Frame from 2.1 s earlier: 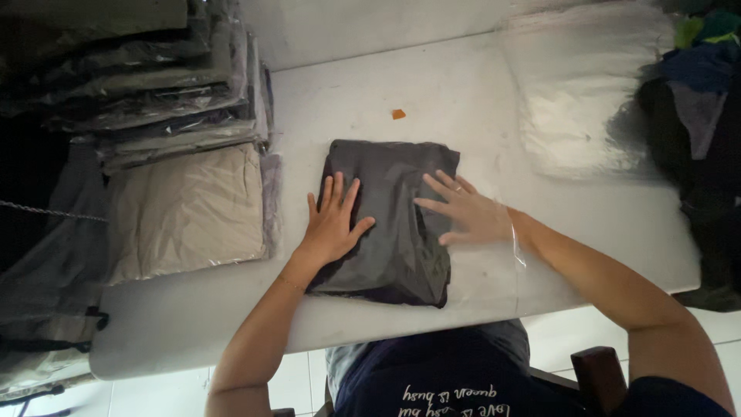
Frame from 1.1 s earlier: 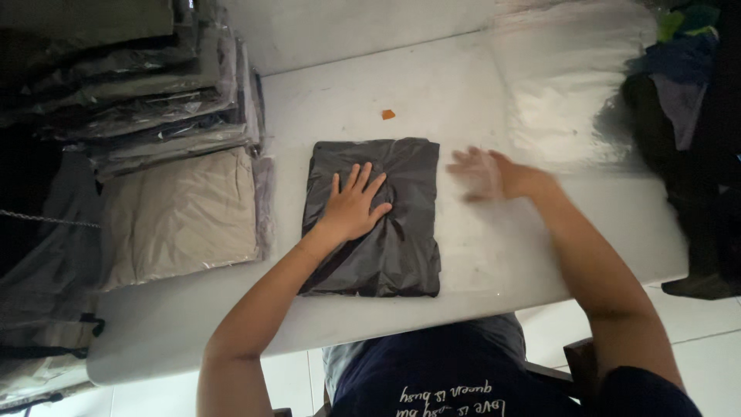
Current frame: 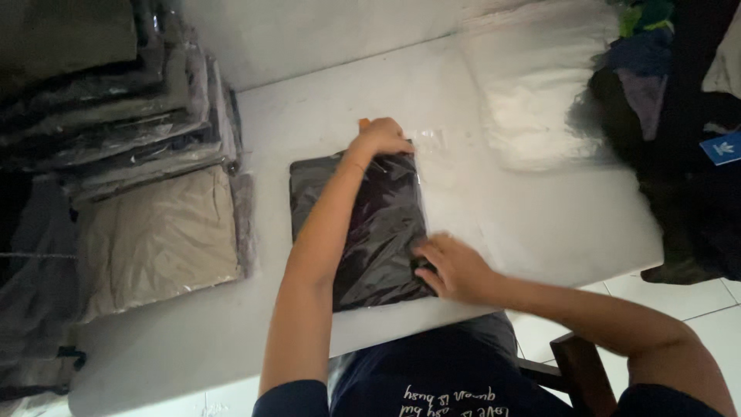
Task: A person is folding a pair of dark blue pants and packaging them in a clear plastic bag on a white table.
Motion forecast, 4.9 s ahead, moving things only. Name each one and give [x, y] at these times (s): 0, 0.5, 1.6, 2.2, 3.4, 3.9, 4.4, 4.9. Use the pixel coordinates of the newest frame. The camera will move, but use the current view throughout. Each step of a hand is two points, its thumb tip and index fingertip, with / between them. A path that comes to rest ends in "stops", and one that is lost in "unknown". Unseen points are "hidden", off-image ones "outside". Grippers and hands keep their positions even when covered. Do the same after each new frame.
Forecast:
dark folded pants in clear plastic bag: [364, 229] [384, 184] [386, 192] [384, 195] [387, 196] [383, 179] stops
left hand: [416, 148]/[399, 143] [371, 80]/[357, 87] [326, 278]/[328, 279] [367, 198]/[357, 163] [325, 204]/[300, 203] [331, 219]/[311, 230] [346, 252]/[324, 232] [349, 249]/[322, 236]
right hand: [414, 276]/[415, 254] [454, 217]/[453, 228] [470, 248]/[453, 242] [411, 188]/[405, 156] [436, 162]/[453, 156] [445, 166]/[465, 154] [460, 220]/[456, 180] [462, 219]/[459, 191]

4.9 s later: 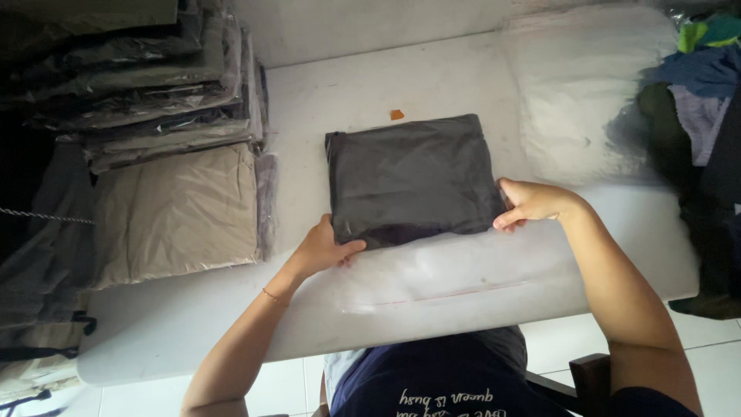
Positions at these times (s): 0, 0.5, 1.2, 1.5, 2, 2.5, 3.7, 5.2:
left hand: [376, 246]/[346, 228] [377, 249]/[338, 218] [365, 244]/[333, 216] [371, 250]/[338, 218] [368, 250]/[336, 216] [349, 248]/[356, 247] [337, 245]/[344, 241] [336, 213]/[342, 223]
right hand: [492, 226]/[491, 196] [494, 218]/[493, 193] [499, 211]/[498, 187] [500, 211]/[513, 180] [460, 209]/[456, 175] [519, 223]/[509, 219] [512, 202]/[501, 198] [513, 188]/[508, 192]

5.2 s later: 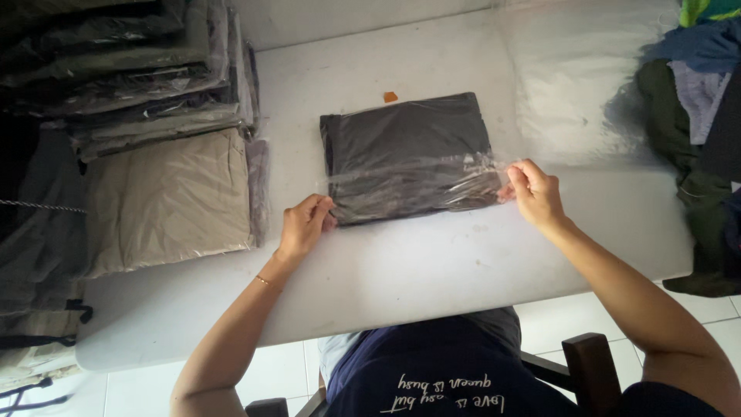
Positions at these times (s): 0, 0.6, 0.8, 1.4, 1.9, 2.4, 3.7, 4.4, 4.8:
left hand: [329, 199]/[335, 209] [334, 194]/[330, 212] [335, 196]/[324, 206] [392, 223]/[400, 201] [375, 218]/[382, 189] [386, 187]/[377, 181] [395, 181]/[391, 151] [387, 174]/[390, 151] [352, 182]/[354, 188]
right hand: [508, 172]/[503, 176] [497, 169]/[499, 173] [496, 170]/[500, 172] [443, 209]/[436, 183] [451, 204]/[438, 174] [445, 190]/[435, 171] [428, 187]/[422, 154] [440, 165]/[433, 140] [480, 159]/[476, 164]

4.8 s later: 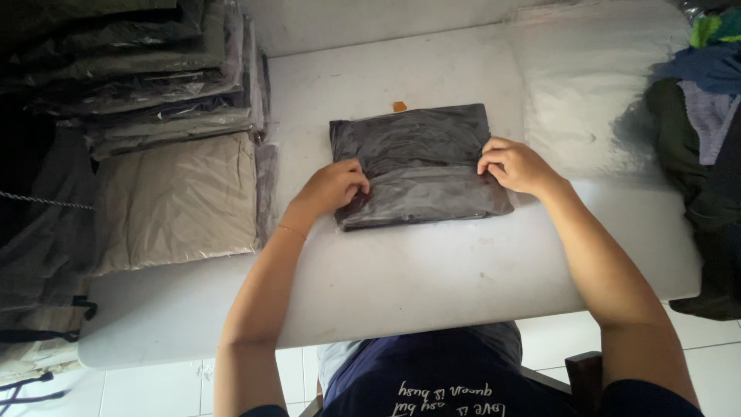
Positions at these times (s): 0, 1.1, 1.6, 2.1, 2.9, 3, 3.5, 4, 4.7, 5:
dark folded pants in clear plastic bag: [418, 167] [429, 166] [415, 193] [414, 195] [420, 198] [420, 202] [410, 207] [202, 179] [180, 180] [177, 181]
left hand: [359, 186]/[361, 192] [307, 177]/[320, 181] [336, 176]/[306, 163] [356, 187]/[348, 161] [345, 182]/[315, 161] [344, 185]/[310, 165] [348, 215]/[340, 175] [107, 174]/[112, 134] [108, 186]/[101, 158] [100, 188]/[101, 159]
right hand: [488, 167]/[484, 173] [523, 137]/[515, 152] [478, 145]/[488, 142] [453, 181]/[453, 150] [475, 172]/[486, 148] [478, 178]/[490, 143] [474, 198]/[459, 168] [293, 200]/[272, 151] [234, 199]/[224, 159] [233, 204]/[226, 162]

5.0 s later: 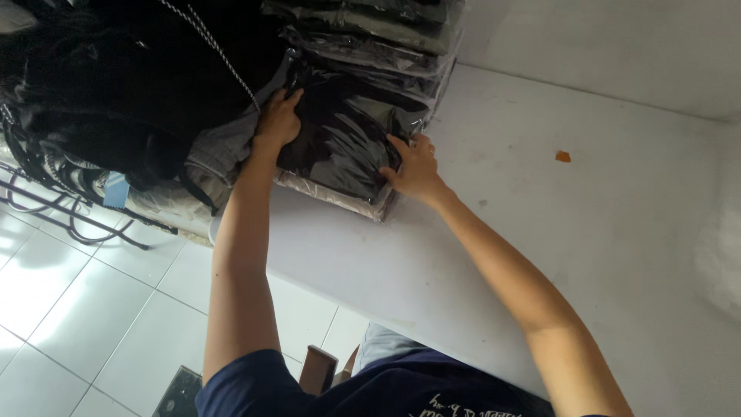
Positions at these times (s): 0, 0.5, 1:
dark folded pants in clear plastic bag: [345, 132] [354, 138] [378, 148]
left hand: [290, 112]/[300, 90] [314, 112]/[306, 100] [339, 118]/[329, 105]
right hand: [379, 172]/[391, 135] [381, 156]/[419, 152] [405, 170]/[441, 158]

